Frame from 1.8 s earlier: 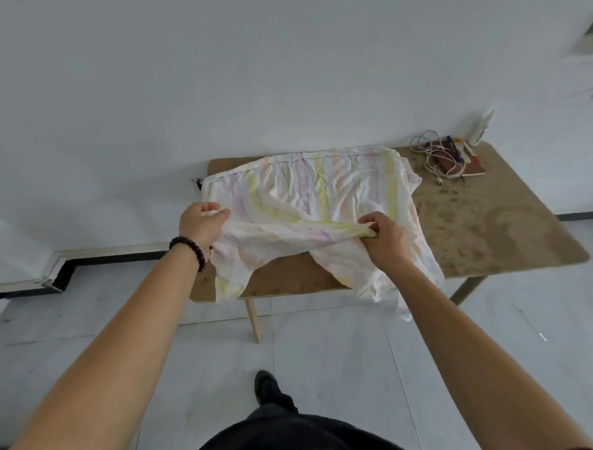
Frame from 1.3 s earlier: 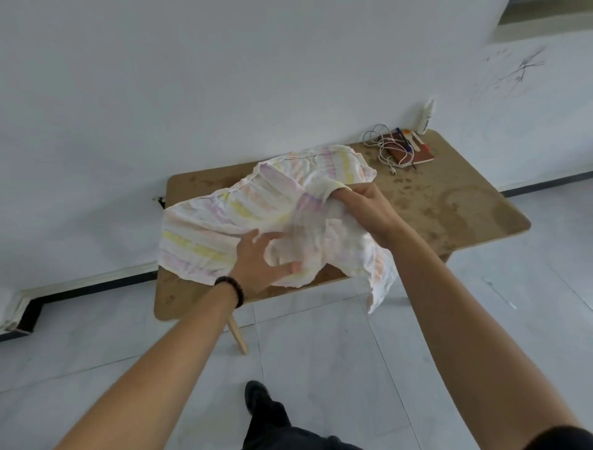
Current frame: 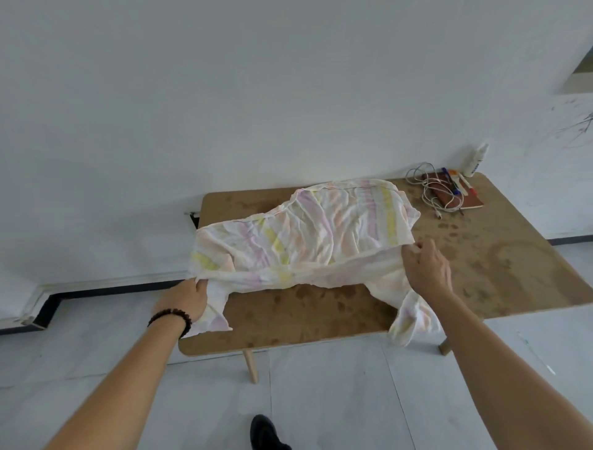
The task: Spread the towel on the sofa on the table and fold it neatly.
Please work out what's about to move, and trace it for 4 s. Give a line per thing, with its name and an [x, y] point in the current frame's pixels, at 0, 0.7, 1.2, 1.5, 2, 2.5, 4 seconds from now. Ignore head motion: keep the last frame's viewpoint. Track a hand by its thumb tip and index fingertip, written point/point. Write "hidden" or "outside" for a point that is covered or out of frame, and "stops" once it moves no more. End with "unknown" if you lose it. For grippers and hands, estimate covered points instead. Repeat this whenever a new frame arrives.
white towel with pastel stripes: [306, 243] [292, 239] [285, 127] [258, 39] [247, 115] [272, 228] [302, 255]
left hand: [201, 276]/[198, 294] [154, 229]/[161, 221] [118, 64]/[118, 55] outside [57, 88]/[58, 82] [142, 294]/[145, 291] [229, 341]/[223, 347]
right hand: [407, 247]/[413, 252] [409, 267]/[409, 264] [427, 52]/[438, 58] outside [409, 49]/[429, 51] [388, 254]/[403, 249] [356, 333]/[355, 331]

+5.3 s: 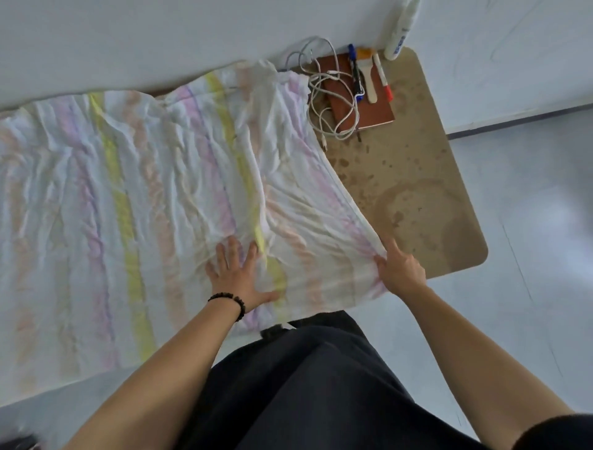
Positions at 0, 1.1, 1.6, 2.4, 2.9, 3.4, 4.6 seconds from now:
white towel with pastel stripes: [158, 227] [194, 141] [220, 117] [203, 204] [202, 259] [232, 240] [173, 251]
left hand: [282, 292]/[251, 238] [298, 96]/[292, 93] [341, 65]/[336, 63] [365, 257]/[363, 258] [382, 285]/[372, 289] [394, 312]/[389, 296] [235, 361]/[236, 364]
right hand: [379, 253]/[385, 241] [340, 191]/[342, 188] [367, 177]/[374, 176] [351, 162]/[352, 173] [353, 153]/[351, 160] [341, 142]/[335, 153] [232, 53]/[225, 41]

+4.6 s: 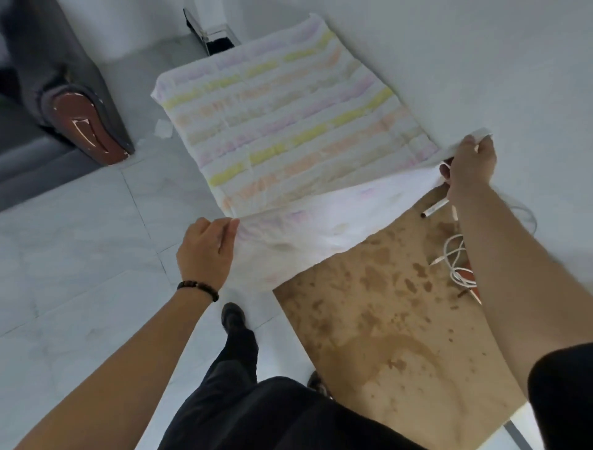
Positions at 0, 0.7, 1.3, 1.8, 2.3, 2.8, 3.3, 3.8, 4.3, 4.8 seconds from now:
white towel with pastel stripes: [301, 153] [265, 108] [274, 113] [283, 119] [288, 110] [282, 125] [289, 122] [290, 117] [290, 121] [286, 127]
left hand: [232, 223]/[228, 228] [182, 118]/[177, 130] [203, 120]/[205, 106] [309, 95]/[321, 85] [286, 111]/[298, 98] [350, 77]/[355, 75] [350, 95]/[360, 78] [351, 95]/[359, 79] [351, 96]/[359, 81] [348, 91]/[351, 83]
right hand: [471, 139]/[477, 134] [361, 65]/[365, 62] [299, 78]/[316, 74] [349, 114]/[365, 112] [320, 135]/[345, 141] [398, 126]/[405, 149] [410, 121]/[425, 123] [409, 124]/[404, 133] [411, 127]/[404, 139] [405, 129]/[413, 142]

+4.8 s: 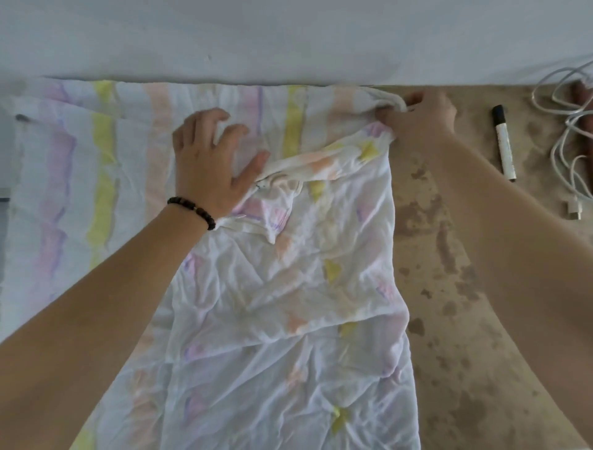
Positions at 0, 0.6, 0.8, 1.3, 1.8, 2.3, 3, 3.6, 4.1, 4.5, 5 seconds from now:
white towel with pastel stripes: [232, 269] [227, 261] [227, 266] [229, 262] [225, 263] [200, 294] [167, 328] [215, 290] [229, 278] [224, 272] [216, 270]
left hand: [265, 151]/[242, 129] [100, 41]/[111, 68] [157, 93]/[132, 74] [196, 137]/[173, 102] [195, 147]/[172, 121] [187, 359]/[169, 368] [105, 386]/[108, 393] [214, 250]/[184, 212] [221, 281]/[189, 254] [192, 134]/[182, 105] [155, 76]/[148, 77]
right hand: [381, 107]/[398, 109] [378, 54]/[376, 71] [358, 104]/[360, 89] [324, 160]/[370, 117] [301, 139]/[326, 101] [139, 244]/[160, 228] [115, 218]/[124, 215] [281, 209]/[306, 171] [306, 230]/[326, 198] [358, 115]/[365, 104] [352, 110]/[353, 128]

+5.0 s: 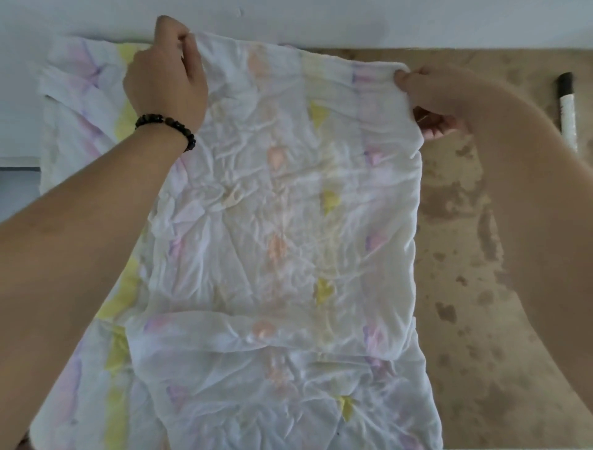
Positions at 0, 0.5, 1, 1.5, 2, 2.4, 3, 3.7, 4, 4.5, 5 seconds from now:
white towel with pastel stripes: [241, 246] [244, 246] [241, 237] [223, 259] [219, 335] [216, 402] [196, 427] [177, 286] [165, 269] [97, 280] [8, 380]
left hand: [182, 33]/[174, 35] [222, 47]/[178, 19] [255, 117]/[219, 72] [285, 406]/[273, 358] outside/[264, 421] outside outside [81, 299]/[114, 297] [119, 288]/[144, 294] outside outside
right hand: [394, 75]/[393, 97] [419, 64]/[449, 28] [337, 115]/[376, 69] [310, 388]/[329, 342] [308, 448]/[329, 400] outside/[434, 445] outside [53, 280]/[63, 237] [55, 279]/[61, 237] [47, 283]/[54, 239] outside

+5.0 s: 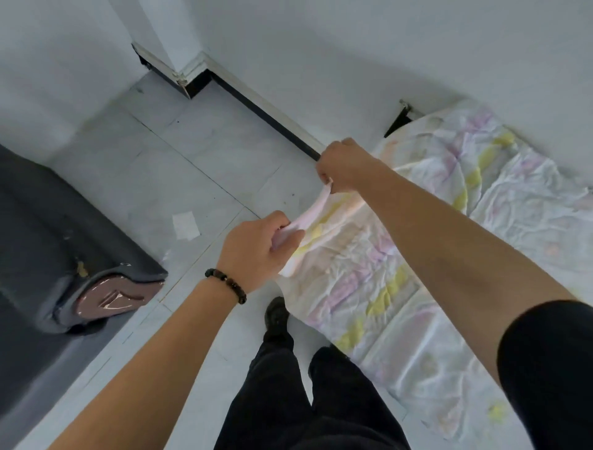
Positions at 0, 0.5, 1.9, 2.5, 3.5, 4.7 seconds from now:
white towel with pastel stripes: [422, 269] [474, 298] [555, 337] [534, 325] [521, 304] [522, 301]
left hand: [300, 231]/[284, 237] [325, 247]/[309, 260] outside [496, 392]/[479, 345] [503, 157]/[512, 148] [535, 221]/[535, 188]
right hand: [332, 184]/[330, 183] [428, 178]/[413, 173] outside [574, 375]/[578, 346] [552, 245]/[542, 240] [592, 255]/outside

